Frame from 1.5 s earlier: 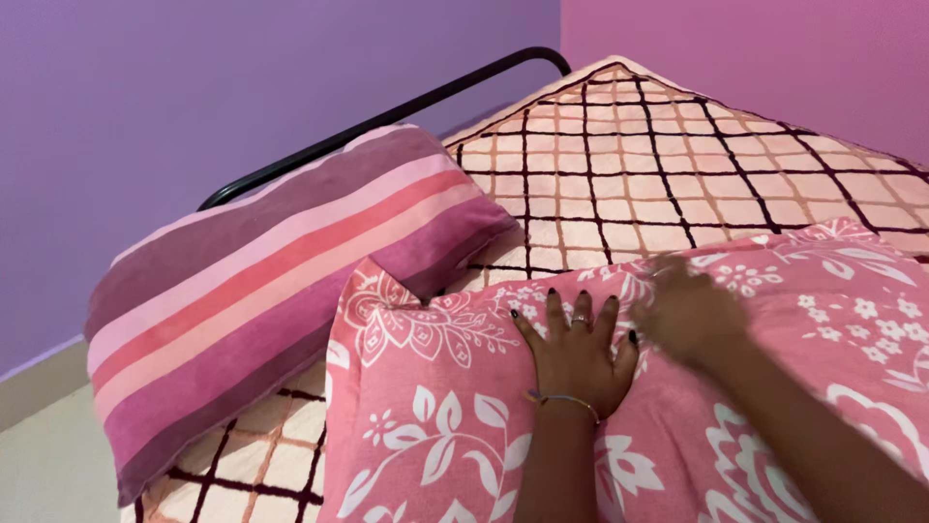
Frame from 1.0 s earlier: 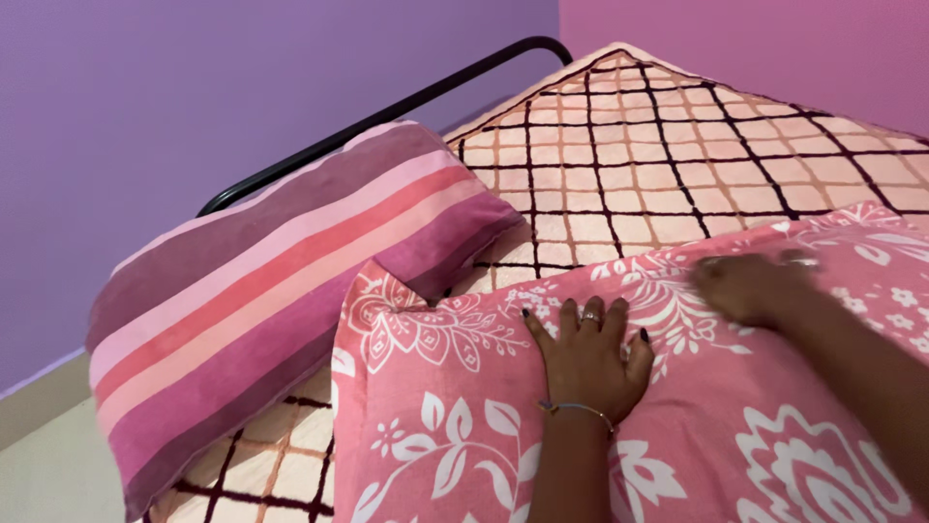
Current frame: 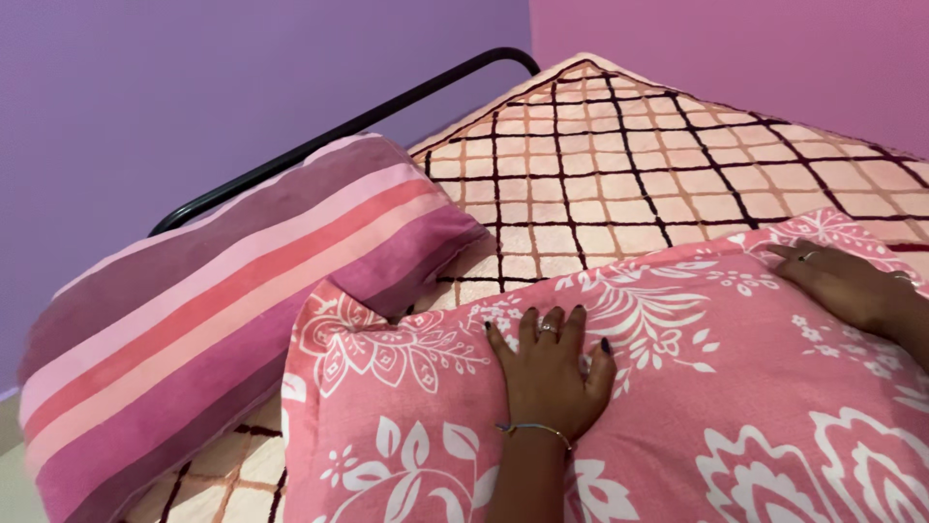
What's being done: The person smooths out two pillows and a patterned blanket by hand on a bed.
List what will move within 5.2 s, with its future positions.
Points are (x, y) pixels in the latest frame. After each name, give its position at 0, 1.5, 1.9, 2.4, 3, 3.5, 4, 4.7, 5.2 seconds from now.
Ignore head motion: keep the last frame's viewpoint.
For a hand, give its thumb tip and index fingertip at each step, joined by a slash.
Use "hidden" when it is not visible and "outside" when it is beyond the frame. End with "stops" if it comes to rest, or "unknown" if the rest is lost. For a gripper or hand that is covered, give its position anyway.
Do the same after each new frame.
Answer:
left hand: (600, 352)/(575, 311) (663, 291)/(621, 270) (856, 343)/(805, 289) (810, 351)/(791, 289) (753, 398)/(677, 337) (722, 463)/(662, 378) (574, 429)/(530, 368) (363, 442)/(321, 410) (523, 445)/(489, 393)
right hand: (772, 264)/(766, 249) (803, 310)/(836, 263) (834, 271)/(808, 258) (837, 358)/(862, 291) (834, 357)/(847, 303) (665, 382)/(654, 358) (650, 368)/(680, 303) (650, 368)/(678, 307) (641, 351)/(672, 297)

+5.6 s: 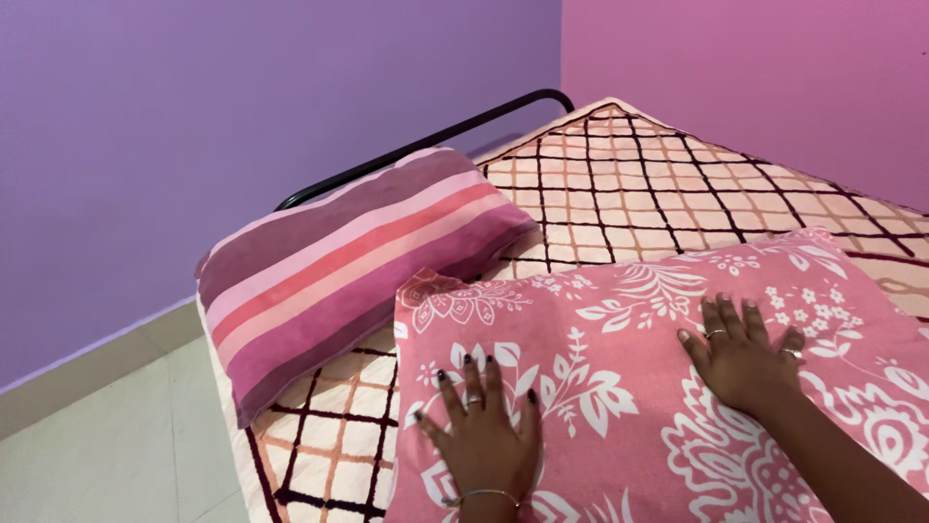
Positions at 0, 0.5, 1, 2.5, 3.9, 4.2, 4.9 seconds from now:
left hand: (535, 386)/(487, 343) (514, 407)/(468, 369) (501, 421)/(456, 380) (519, 434)/(481, 389) (755, 348)/(726, 307) (749, 331)/(703, 289) (664, 376)/(627, 327)
right hand: (686, 336)/(710, 298) (597, 364)/(621, 323) (472, 379)/(469, 336) (601, 412)/(605, 361) (776, 335)/(810, 298) (778, 336)/(813, 300) (787, 346)/(815, 309)

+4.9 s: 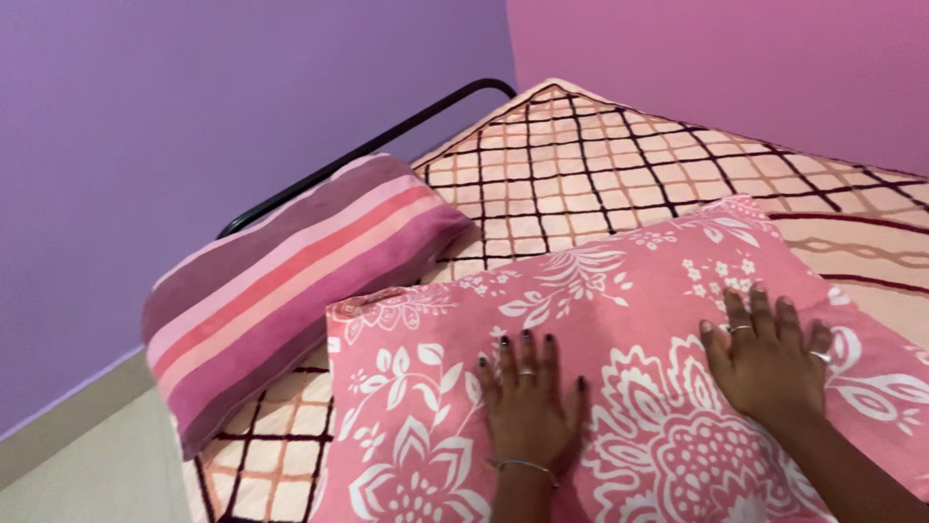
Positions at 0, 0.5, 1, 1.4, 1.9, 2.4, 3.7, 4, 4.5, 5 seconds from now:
pink floral pillow: (602, 375) (602, 375) (602, 375) (602, 375) (584, 357) (522, 248) outside outside outside outside
left hand: (583, 380)/(548, 333) (431, 414)/(395, 382) (369, 448)/(327, 429) (363, 400)/(327, 370) (372, 374)/(353, 372) (288, 164)/(261, 146) outside outside outside outside
right hand: (709, 330)/(734, 290) (709, 339)/(735, 298) (707, 341)/(731, 298) (710, 344)/(733, 302) (718, 311)/(730, 302) (732, 183)/(744, 195) outside outside outside outside

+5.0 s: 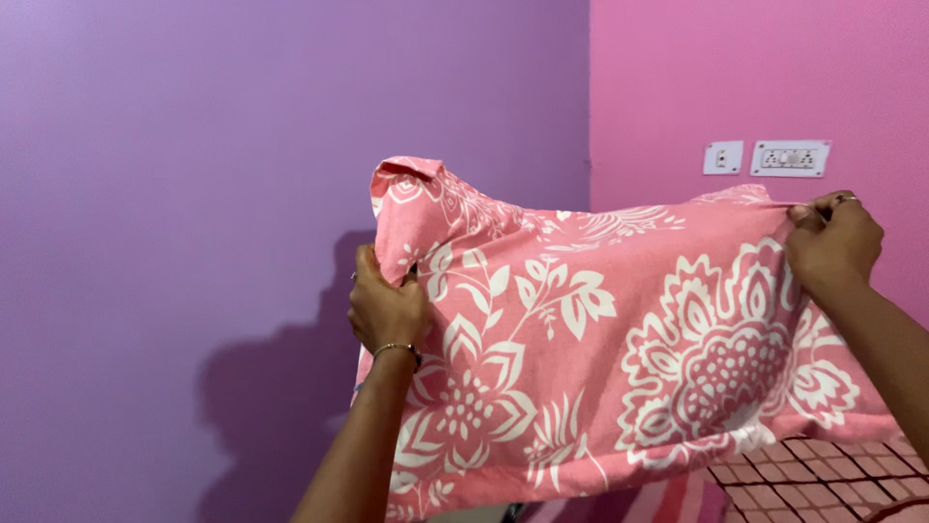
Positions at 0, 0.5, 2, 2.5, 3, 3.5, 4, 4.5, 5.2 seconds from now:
pink floral pillow: (621, 341) (627, 338) (617, 382) (617, 395) (614, 390) (619, 376) (598, 383) (578, 422) (572, 423)
left hand: (413, 276)/(382, 263) (439, 241)/(415, 218) (514, 227)/(507, 200) (567, 228)/(568, 198) (607, 242)/(616, 220) (652, 283)/(665, 266) (677, 329)/(688, 318) (638, 393)/(665, 382) (571, 442)/(594, 437)
right hand: (803, 220)/(808, 229) (863, 235)/(871, 245) outside outside outside outside outside (575, 505)/(602, 519) (547, 482)/(573, 502)

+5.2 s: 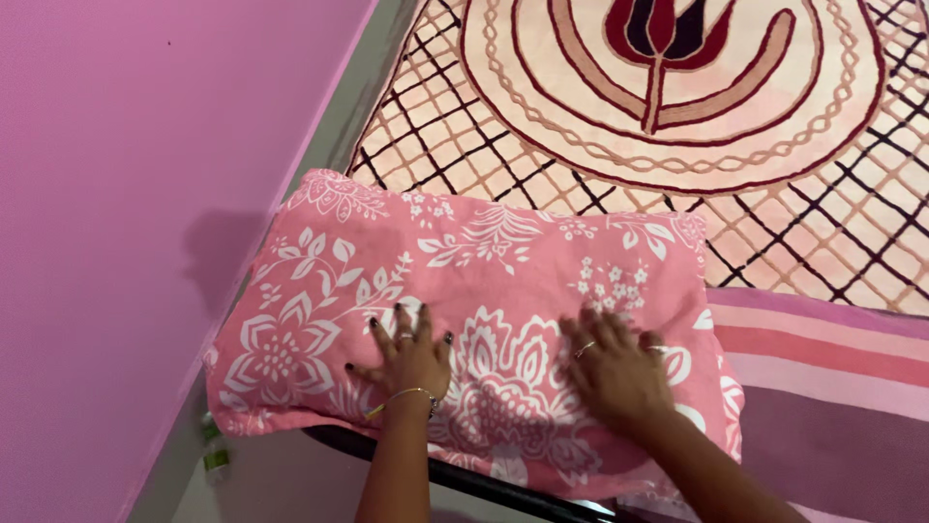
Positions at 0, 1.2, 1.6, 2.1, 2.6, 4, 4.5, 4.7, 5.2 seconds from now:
pink and purple striped pillow: (835, 410) (835, 410) (835, 410) (835, 410) (835, 410) (872, 394) (872, 388) (892, 386) (892, 386)
left hand: (445, 339)/(421, 304) (354, 314)/(305, 288) (453, 328)/(420, 295) (469, 301)/(427, 285) (673, 317)/(627, 272) (744, 311)/(705, 274) (740, 315)/(699, 279) (738, 300)/(702, 264) (809, 310)/(776, 266)
right hand: (563, 359)/(568, 314) (620, 347)/(644, 300) (548, 371)/(549, 319) (590, 356)/(590, 308) (748, 352)/(757, 309) outside outside outside (891, 336)/(895, 295)

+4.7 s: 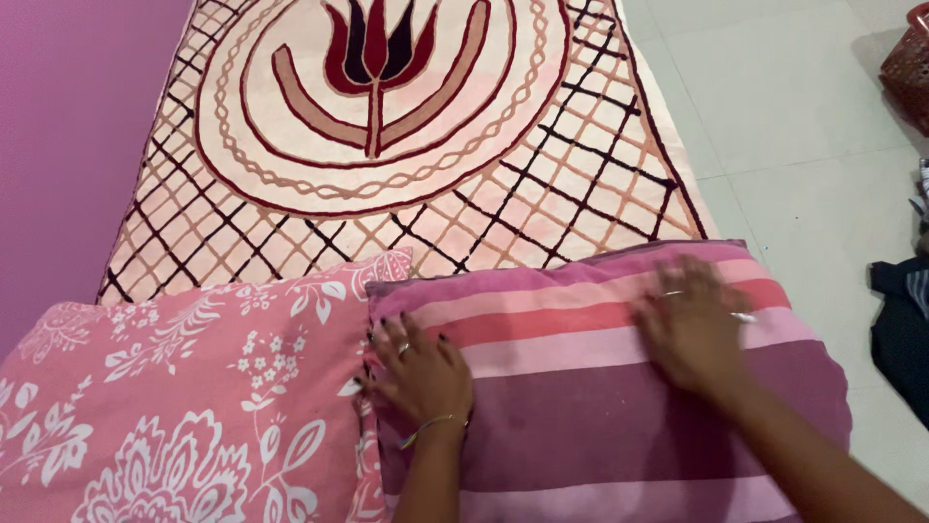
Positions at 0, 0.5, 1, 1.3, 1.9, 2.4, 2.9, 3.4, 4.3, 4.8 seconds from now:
left hand: (447, 339)/(407, 314) (506, 331)/(475, 294) (506, 324)/(476, 288) (482, 310)/(477, 300) (476, 314)/(471, 303) (493, 316)/(471, 302) (501, 324)/(444, 272) (526, 298)/(493, 269) (571, 303)/(522, 279) (559, 303)/(511, 276)
right hand: (639, 303)/(657, 266) (577, 335)/(587, 288) (575, 333)/(586, 283) (568, 326)/(580, 287) (563, 326)/(575, 290) (567, 325)/(577, 285) (562, 323)/(575, 279) (575, 322)/(576, 284) (600, 310)/(600, 273) (591, 310)/(593, 274)

